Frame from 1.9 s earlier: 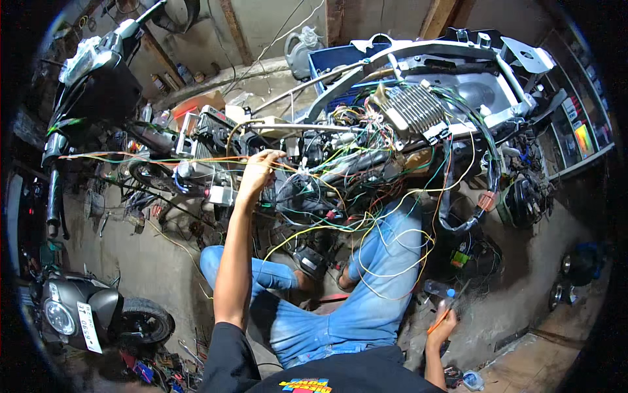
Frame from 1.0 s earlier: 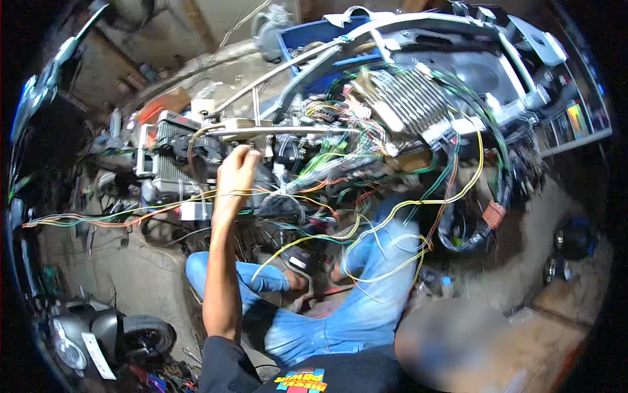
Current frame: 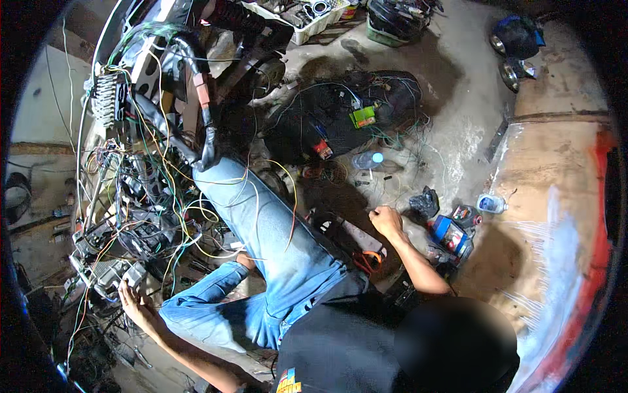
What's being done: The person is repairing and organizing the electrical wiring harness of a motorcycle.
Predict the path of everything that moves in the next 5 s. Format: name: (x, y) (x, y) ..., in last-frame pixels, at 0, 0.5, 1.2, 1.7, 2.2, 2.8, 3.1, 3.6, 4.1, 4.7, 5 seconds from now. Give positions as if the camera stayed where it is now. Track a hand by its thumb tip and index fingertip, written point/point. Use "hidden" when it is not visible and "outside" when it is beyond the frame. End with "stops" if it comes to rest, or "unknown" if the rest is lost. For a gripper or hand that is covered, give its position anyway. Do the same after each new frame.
multicolored wiring harness bundle: (153, 216) (153, 216) (153, 216) (153, 216) (153, 216) (153, 216) (153, 216) (153, 216) (153, 216) (153, 216) (145, 191)
small metal tool: hidden hidden hidden hidden hidden hidden hidden hidden hidden (232, 234) (193, 222)
left hand: (131, 290)/(125, 279) (138, 276)/(142, 279) (153, 286)/(152, 275) (149, 289)/(156, 287) (163, 283)/(174, 283) (162, 279)/(173, 281) (162, 284)/(172, 286) (158, 286)/(165, 286) (140, 276)/(146, 275) (117, 283)/(118, 276) (116, 229)/(123, 224)
right hand: (372, 212)/(377, 214) (366, 207)/(369, 212) (236, 287)/(248, 281) (239, 227)/(241, 225) (235, 206)/(238, 201) (229, 209)/(231, 204) (228, 215)/(230, 210) (220, 230)/(221, 225) (224, 223)/(222, 212) (232, 232)/(235, 226) (199, 227)/(206, 224)

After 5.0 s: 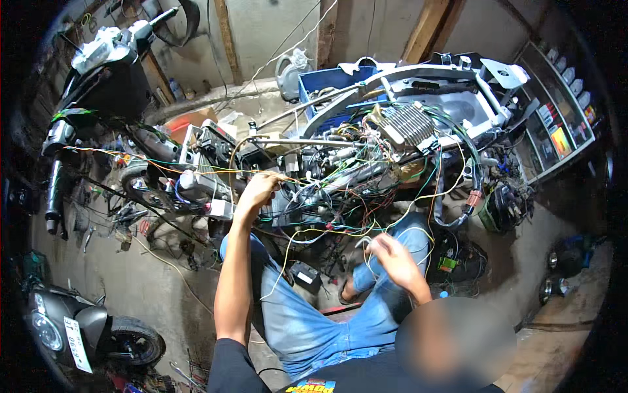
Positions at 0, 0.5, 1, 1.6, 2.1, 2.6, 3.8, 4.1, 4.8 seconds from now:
multicolored wiring harness bundle: (314, 184) (315, 183) (317, 186) (319, 188) (311, 186) (306, 186) (295, 177) (296, 183) (297, 185)
small metal tool: (362, 241) (326, 192) hidden hidden hidden hidden hidden hidden hidden
left hand: (275, 177)/(282, 182) (305, 177)/(307, 182) (306, 178)/(308, 180) (304, 179)/(306, 181) (292, 168)/(293, 181) (289, 166)/(284, 182) (288, 166)/(291, 162) (289, 165)/(292, 161) (289, 159)/(292, 158)
right hand: (368, 248)/(365, 249) (330, 194)/(330, 191) (325, 202)/(321, 206) (325, 167)/(323, 169) (324, 167)/(320, 165) (322, 167)/(317, 167) (308, 152)/(309, 156) (323, 161)/(310, 155) (316, 157)/(309, 157)

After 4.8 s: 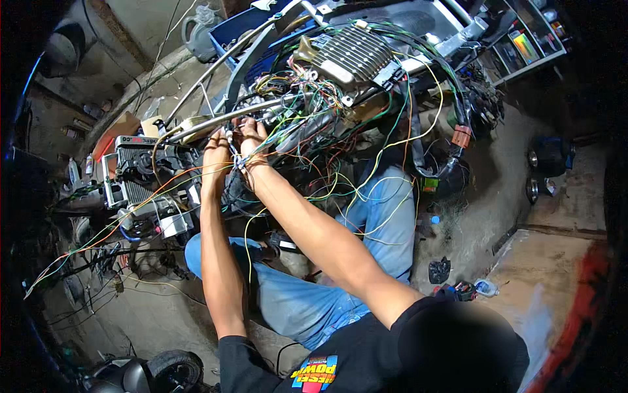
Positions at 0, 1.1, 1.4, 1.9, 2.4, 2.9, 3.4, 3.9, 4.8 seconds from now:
multicolored wiring harness bundle: (240, 162) (245, 167) (244, 168) (249, 162) (254, 166) (256, 173) (256, 167) (259, 157) (276, 141)
left hand: (222, 132)/(226, 128) (227, 130)/(230, 127) (223, 128)/(228, 132) (229, 142)/(231, 137) (231, 135)/(237, 139) (234, 136)/(235, 147) (240, 155)/(241, 161) (252, 152)/(258, 161) (259, 144)/(261, 150)
right hand: (252, 117)/(245, 120) (258, 112)/(245, 114) (255, 114)/(242, 120) (254, 114)/(242, 121) (257, 115)/(245, 123) (260, 118)/(250, 127) (264, 124)/(255, 134) (259, 137)/(256, 137) (286, 115)/(281, 111)

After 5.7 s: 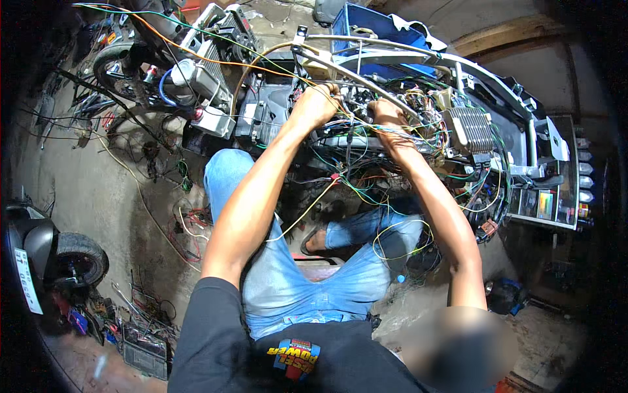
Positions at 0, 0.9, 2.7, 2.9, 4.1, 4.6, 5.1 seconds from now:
multicolored wiring harness bundle: (351, 123) (355, 128) (352, 134) (357, 134) (349, 134) (359, 138) (354, 139)
left hand: (340, 98)/(337, 95) (340, 91)/(339, 87) (350, 114)/(342, 102) (354, 113)/(344, 101) (333, 121)/(327, 125) (358, 124)/(349, 124) (352, 119)/(343, 118)
right hand: (374, 113)/(373, 107) (370, 104)/(373, 97) (372, 119)/(369, 106) (375, 121)/(371, 110) (372, 119)/(375, 114) (411, 195)/(406, 182) (426, 75)/(427, 73)

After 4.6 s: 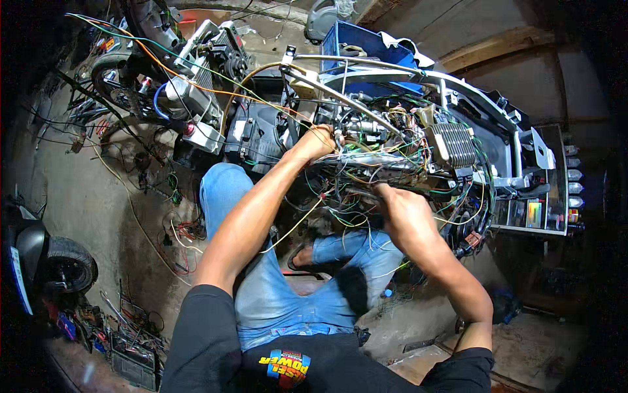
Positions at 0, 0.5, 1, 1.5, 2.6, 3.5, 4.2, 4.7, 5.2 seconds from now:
right hand: (392, 209)/(386, 197) (408, 91)/(409, 89) (383, 115)/(381, 109) (378, 116)/(379, 110) (381, 122)/(375, 120) (377, 119)/(375, 113) (377, 122)/(376, 116) (375, 120)/(368, 117) (368, 120)/(363, 114)

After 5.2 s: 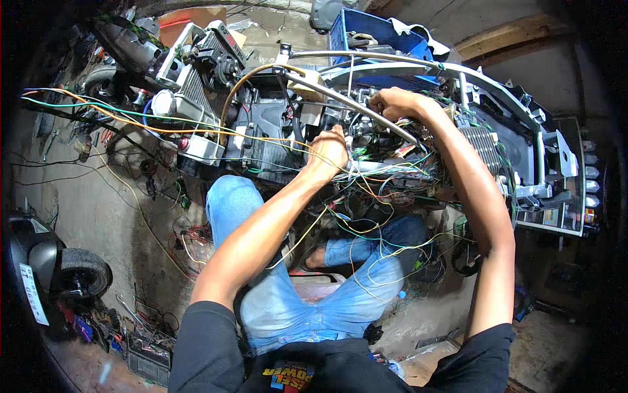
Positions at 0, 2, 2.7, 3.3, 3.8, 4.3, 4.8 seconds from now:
multicolored wiring harness bundle: (352, 169) (354, 172) (354, 172) (354, 173) (352, 173) (342, 173) (340, 174)
right hand: (383, 120)/(378, 114) (399, 157)/(399, 151) (379, 121)/(381, 121) (374, 122)/(381, 125) (383, 132)/(383, 126) (379, 135)/(378, 129) (379, 138)/(378, 129)

